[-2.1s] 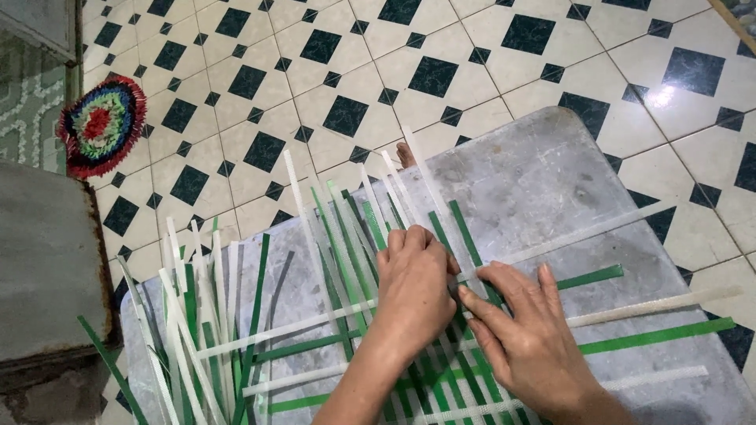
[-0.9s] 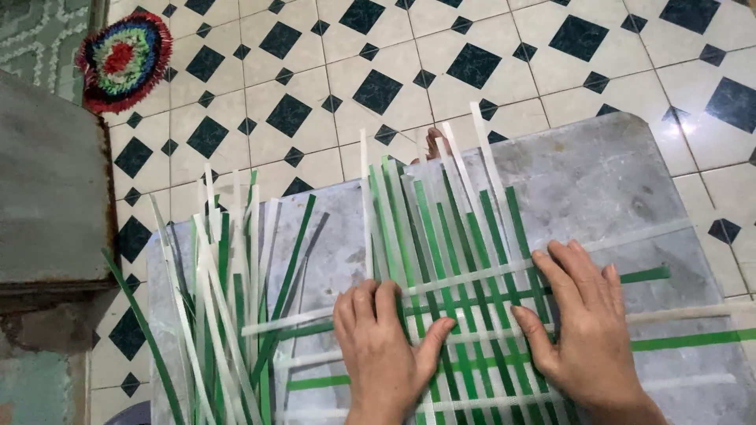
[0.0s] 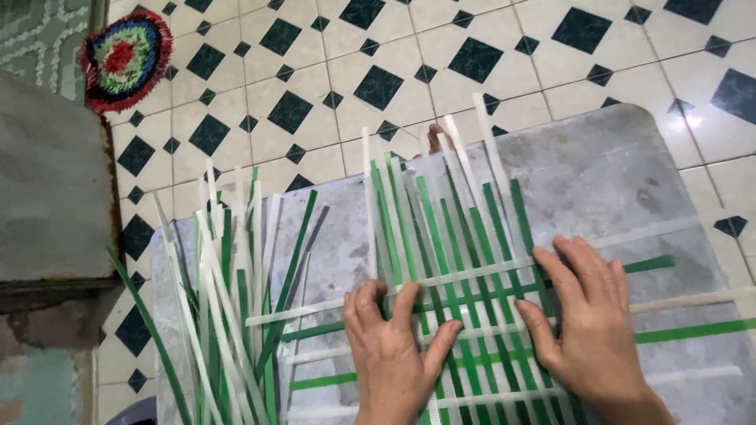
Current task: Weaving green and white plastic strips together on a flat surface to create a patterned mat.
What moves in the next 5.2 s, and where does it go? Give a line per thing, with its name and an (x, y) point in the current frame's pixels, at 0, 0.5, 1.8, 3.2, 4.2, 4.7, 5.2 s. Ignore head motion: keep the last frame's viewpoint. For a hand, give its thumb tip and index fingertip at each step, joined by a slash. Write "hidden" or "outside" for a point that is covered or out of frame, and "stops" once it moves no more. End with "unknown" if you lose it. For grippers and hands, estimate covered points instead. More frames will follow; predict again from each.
left hand: (453, 318)/(418, 294) (452, 317)/(425, 285) (460, 331)/(433, 286) (403, 400)/(399, 306) outside/(385, 393) outside/(403, 412) (450, 370)/(405, 296)
right hand: (524, 304)/(537, 253) (522, 304)/(511, 261) (553, 318)/(528, 263) (578, 386)/(565, 288) (588, 406)/(569, 342) (505, 421)/(497, 349) (462, 354)/(476, 292)

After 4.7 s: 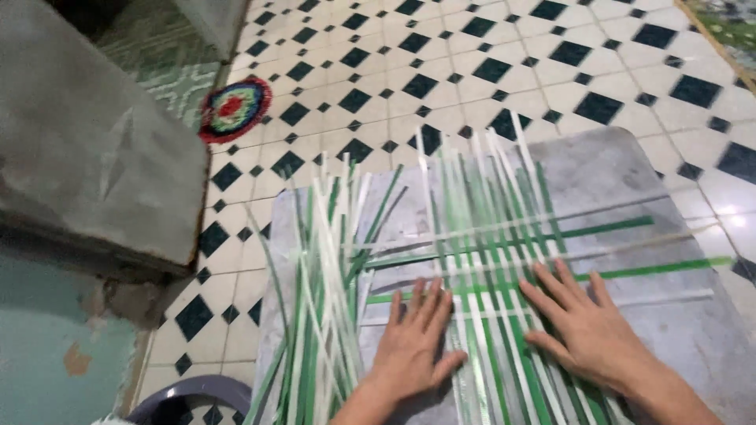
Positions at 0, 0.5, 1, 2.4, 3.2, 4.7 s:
left hand: (466, 355)/(449, 293) (482, 283)/(453, 227) (490, 265)/(461, 224) (487, 260)/(461, 228) (449, 410)/(422, 358) (376, 354)/(365, 353)
right hand: (523, 334)/(517, 281) (491, 274)/(502, 229) (490, 259)/(491, 222) (491, 260)/(506, 226) (714, 380)/(747, 346) (647, 375)/(661, 349)

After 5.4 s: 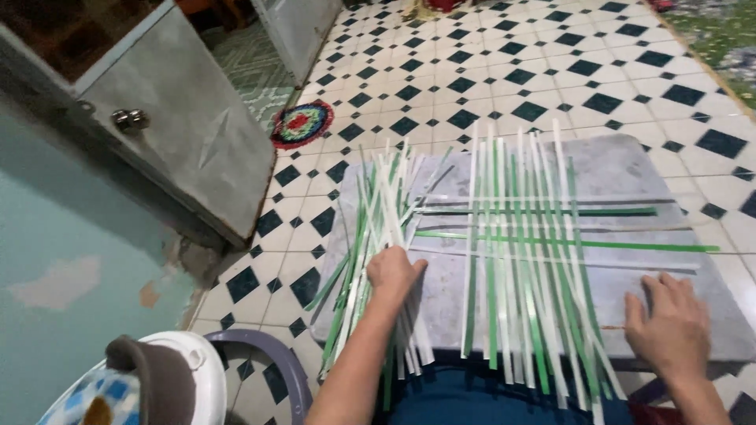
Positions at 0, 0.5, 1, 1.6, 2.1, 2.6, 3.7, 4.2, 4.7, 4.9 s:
long green plastic strip: (348, 246) (348, 246) (340, 249) (421, 151) (589, 148) (626, 163) (614, 184) (630, 185) (644, 187) (644, 185)
left hand: (425, 262)/(400, 268) (386, 249)/(373, 253) (344, 243)/(337, 249) (435, 142)/(434, 146) (582, 144)/(574, 146) (546, 176)/(546, 169) (557, 180)/(544, 154) (516, 148)/(522, 140) (530, 187)/(530, 173) (533, 182)/(533, 169)

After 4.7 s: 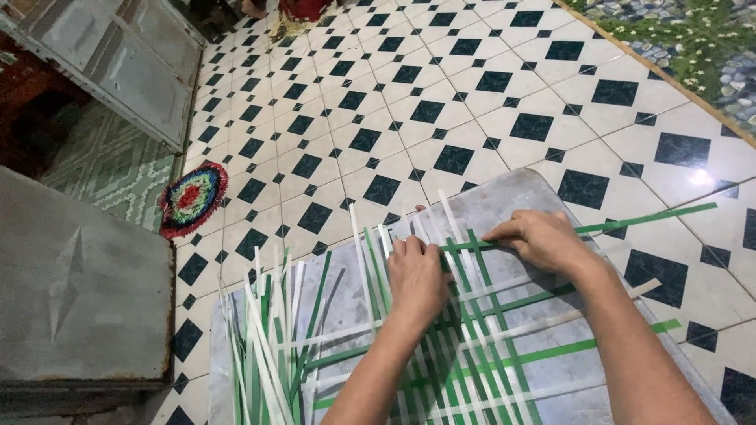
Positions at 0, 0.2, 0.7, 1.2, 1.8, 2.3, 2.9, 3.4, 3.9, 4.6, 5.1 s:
long green plastic strip: (573, 231) (574, 229) (588, 232) (597, 233) (600, 232) (600, 235) (601, 239) (599, 240) (599, 236) (594, 238) (591, 236)
left hand: (443, 280)/(437, 260) (444, 277)/(438, 257) (420, 261)/(428, 248) (428, 260)/(417, 232) (421, 259)/(417, 231) (417, 257)/(415, 233) (422, 260)/(423, 237) (415, 253)/(417, 237) (412, 258)/(425, 229) (421, 263)/(411, 244) (413, 259)/(411, 240)
right hand: (502, 242)/(487, 240) (506, 246)/(490, 247) (516, 247)/(504, 249) (520, 250)/(510, 249) (525, 249)/(510, 250) (527, 251)/(516, 251) (533, 253)/(529, 259) (535, 251)/(539, 260) (521, 253)/(518, 255) (519, 260)/(516, 262) (516, 259)/(513, 261)

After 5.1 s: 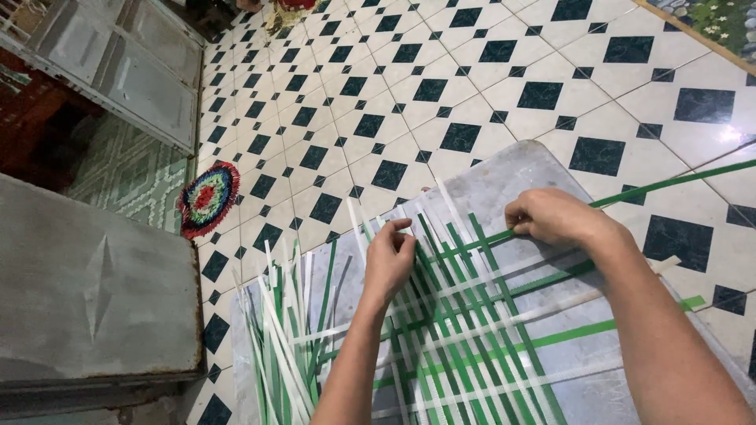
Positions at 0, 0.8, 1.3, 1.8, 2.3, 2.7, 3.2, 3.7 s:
long green plastic strip: (593, 205) (579, 209) (584, 215) (588, 218) (591, 213) (586, 215) (580, 210) (577, 211)
left hand: (411, 242)/(410, 224) (413, 248)/(411, 235) (409, 247)/(404, 226) (408, 240)/(396, 234) (395, 250)/(404, 234) (397, 250)/(413, 228) (394, 243)/(407, 223) (380, 232)/(388, 229)
right hand: (517, 235)/(514, 237) (503, 238)/(502, 241) (508, 240)/(506, 243) (514, 238)/(514, 245) (512, 235)/(515, 243) (505, 241)/(505, 244) (496, 242)/(494, 245) (496, 240)/(499, 245)

